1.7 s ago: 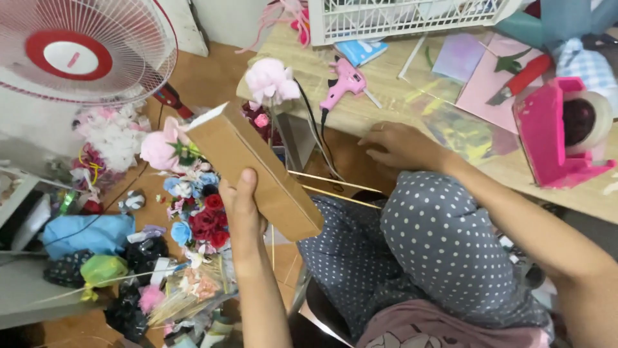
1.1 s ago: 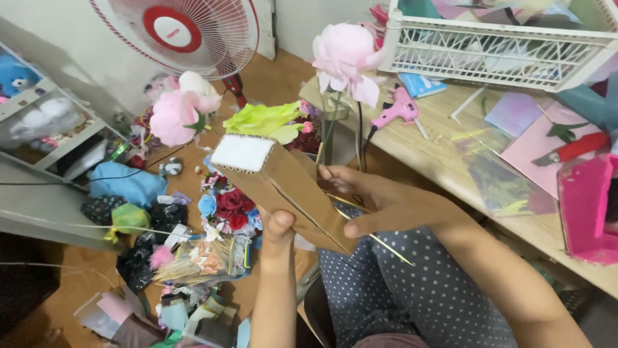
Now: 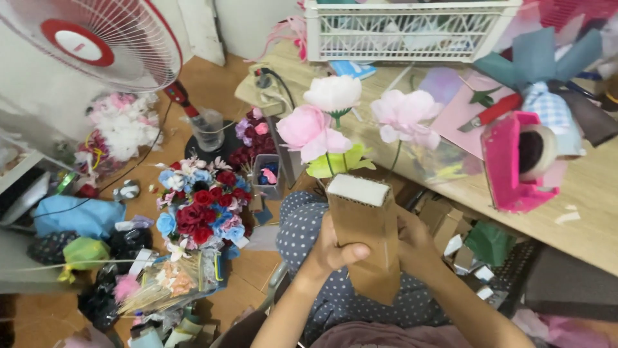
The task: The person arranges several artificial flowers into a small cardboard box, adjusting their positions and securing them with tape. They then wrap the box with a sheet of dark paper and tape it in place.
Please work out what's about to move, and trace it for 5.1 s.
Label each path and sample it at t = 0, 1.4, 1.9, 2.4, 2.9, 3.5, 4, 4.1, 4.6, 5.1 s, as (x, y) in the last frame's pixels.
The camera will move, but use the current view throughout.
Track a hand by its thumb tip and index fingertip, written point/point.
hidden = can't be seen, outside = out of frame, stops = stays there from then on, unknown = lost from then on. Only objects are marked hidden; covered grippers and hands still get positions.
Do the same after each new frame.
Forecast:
small cardboard box with foam: (365, 237) (375, 227) (370, 206) (368, 207) (366, 207) (352, 196) (259, 197) (206, 219) (210, 215) (214, 210)
large pale pink flower: (406, 119) (519, 79) (518, 74) (537, 60) (492, 78) (431, 48) (229, 8) (191, 11) (53, 12) (50, 39)
bright pink flower: (309, 132) (474, 47) (471, 56) (465, 58) stops
round cream flower: (334, 94) (505, 40) (506, 54) (493, 90) stops
lime green flower: (338, 160) (469, 88) (466, 80) (459, 82) stops
left hand: (372, 247)/(374, 216) (372, 218)/(388, 198) (372, 203)/(370, 186) (371, 201)/(370, 186) (371, 202)/(357, 181) (343, 191)/(324, 175) (242, 203)/(241, 217) (194, 225)/(184, 237) (195, 223)/(188, 223) (198, 219)/(192, 218)
right hand: (365, 241)/(365, 220) (466, 135)/(466, 138) (475, 102)/(470, 101) (468, 102)/(470, 111) (466, 91)/(474, 103) (410, 65)/(400, 50) (235, 55)/(227, 52) (203, 57)/(200, 52) (104, 90)/(100, 87) (91, 102)/(84, 100)

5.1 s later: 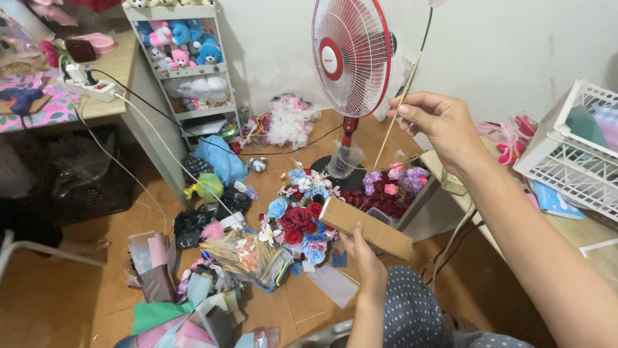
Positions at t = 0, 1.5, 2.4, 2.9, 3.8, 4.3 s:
small cardboard box with foam: (367, 228) (362, 237) (489, 258) (594, 338) (583, 338) (566, 326)
large pale pink flower: (417, 63) (398, 46) outside outside outside outside
left hand: (356, 226)/(341, 220) (352, 235)/(342, 227) (499, 259)/(483, 237) (611, 346)/(594, 315) (597, 343)/(584, 316) (581, 331)/(564, 303)
right hand: (398, 108)/(391, 104) (384, 104)/(377, 100) (610, 257)/(616, 238) outside outside outside

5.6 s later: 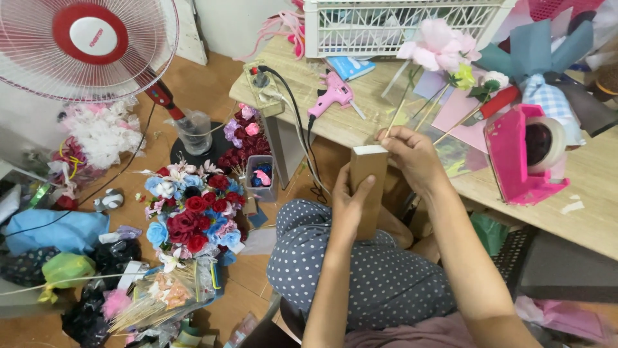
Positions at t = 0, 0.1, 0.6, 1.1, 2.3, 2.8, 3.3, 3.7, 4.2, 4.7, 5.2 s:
small cardboard box with foam: (368, 189) (361, 190) (352, 182) (343, 175) (341, 178) (341, 176) (340, 178) (339, 176) (344, 176) (340, 181) (340, 186)
large pale pink flower: (435, 48) (430, 51) (414, 56) (366, 43) (413, 60) (421, 65) (420, 75) (423, 63) (427, 68) (388, 44) (365, 54)
bright pink flower: (467, 46) (467, 46) (464, 45) (480, 19) (436, 47) (389, 57) (371, 53) (397, 2) (387, 34) (277, 38) (243, 77)
left hand: (377, 176)/(363, 159) (369, 178)/(356, 160) (355, 178)/(346, 163) (348, 173)/(335, 158) (353, 174)/(339, 153) (353, 175)/(340, 154) (351, 174)/(338, 155) (353, 170)/(340, 151) (356, 172)/(343, 152) (338, 171)/(325, 153) (332, 174)/(320, 158)
right hand: (379, 137)/(378, 132) (374, 140)/(373, 137) (423, 118)/(439, 110) (425, 115)/(429, 103) (407, 75)/(418, 81) (366, 92)/(375, 94) (355, 106)/(360, 106) (343, 142)/(347, 134) (351, 114)/(353, 109) (395, 126)/(392, 120) (437, 131)/(438, 149)

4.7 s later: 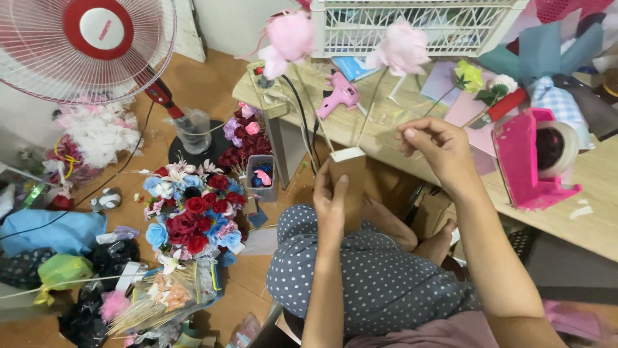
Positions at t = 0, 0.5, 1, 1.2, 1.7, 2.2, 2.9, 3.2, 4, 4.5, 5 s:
small cardboard box with foam: (349, 187) (348, 192) (345, 192) (354, 194) (377, 194) (375, 187) (367, 190) (366, 189) (367, 187) (367, 189) (363, 189)
large pale pink flower: (401, 48) (377, 58) (372, 58) (379, 58) (422, 54) (459, 74) (432, 74) (431, 71) (438, 63) (434, 72) (433, 79)
bright pink flower: (288, 41) (253, 80) (260, 77) (264, 73) (304, 64) (375, 73) (344, 68) (341, 64) (335, 64) (338, 67) (338, 69)
round cream flower: (503, 85) (502, 87) (584, 13) (599, 10) (565, 95) (467, 66) (427, 70) (414, 86) (414, 78) (402, 95) (386, 106)
left hand: (346, 177)/(333, 158) (341, 180)/(328, 163) (339, 177)/(327, 159) (346, 176)/(336, 159) (374, 176)/(360, 156) (382, 178)/(365, 157) (368, 179)/(351, 161) (366, 178)/(351, 162) (367, 173)/(353, 155) stops
right hand: (406, 131)/(402, 126) (444, 135)/(445, 153) (467, 130)/(466, 134) (461, 136)/(459, 141) (483, 130)/(481, 135) (412, 126)/(412, 137) (386, 135)/(387, 145) (370, 149)/(374, 153) (377, 130)/(379, 137) (374, 141)/(376, 151) (367, 150)/(369, 157)

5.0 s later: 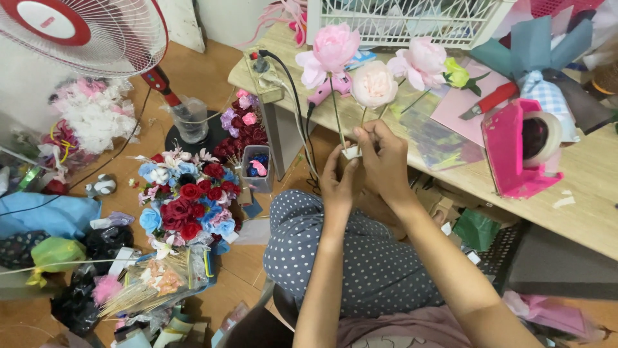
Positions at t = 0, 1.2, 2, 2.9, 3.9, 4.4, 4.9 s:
small cardboard box with foam: (351, 172) (358, 175) (369, 183) (365, 188) (368, 186) stops
large pale pink flower: (422, 63) (356, 43) (391, 48) (383, 53) (383, 44) (383, 48) (396, 46)
bright pink flower: (330, 51) (252, 82) (283, 71) (282, 71) (277, 65) (281, 65) (288, 59)
round cream flower: (374, 85) (316, 88) (345, 88) (341, 86) (334, 77) (338, 79) (345, 76)
lime green flower: (456, 73) (452, 75) (457, 65) (431, 93) (406, 94) (397, 109) (399, 114)
right hand: (356, 131)/(357, 138) (420, 106)/(420, 112) (394, 125)/(397, 123) (380, 133)/(380, 142) (377, 137)/(385, 134) (372, 144)/(377, 144) (379, 141)/(383, 134)

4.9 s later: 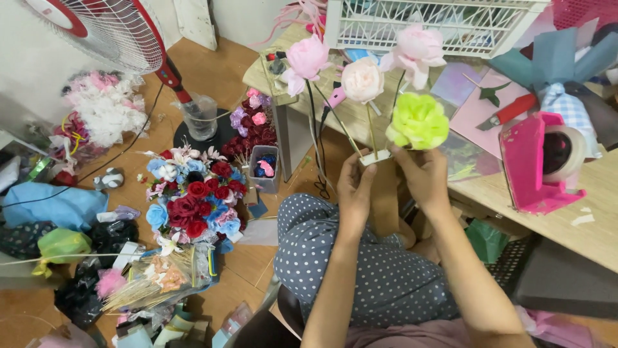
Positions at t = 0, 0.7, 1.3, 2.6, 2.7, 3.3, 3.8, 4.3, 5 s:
small cardboard box with foam: (382, 191) (214, 214) (184, 263) (236, 253) (236, 252) (222, 231) (305, 146) (357, 132) (350, 144)
large pale pink flower: (417, 52) outside (58, 274) (142, 255) (142, 254) (120, 149) outside outside outside
bright pink flower: (306, 61) (173, 231) outside (120, 330) (120, 327) (28, 222) outside outside (360, 30)
round cream flower: (363, 80) (206, 209) (94, 301) (149, 285) (148, 283) (86, 199) outside (411, 19) (419, 40)
lime green flower: (418, 121) (107, 189) (129, 257) (187, 248) (187, 247) (174, 184) (302, 9) (414, 73) (396, 84)
red rose on a stick: hidden hidden (185, 187) (193, 173) (189, 168) (269, 96) (513, 59) (524, 98) (503, 109)
left hand: (374, 165)/(366, 149) (161, 239)/(141, 230) (165, 279)/(162, 289) (213, 268)/(208, 274) (212, 268)/(207, 274) (177, 228)/(166, 232) (267, 100)/(248, 75) (365, 123)/(349, 106) (365, 139)/(344, 127)
right hand: (394, 147)/(398, 140) (397, 163)/(391, 158) (257, 154)/(254, 156) (205, 181)/(198, 170) (203, 177)/(197, 163) (290, 114)/(291, 96) (461, 86)/(501, 36) (460, 147)/(544, 102) (434, 206)/(433, 191)

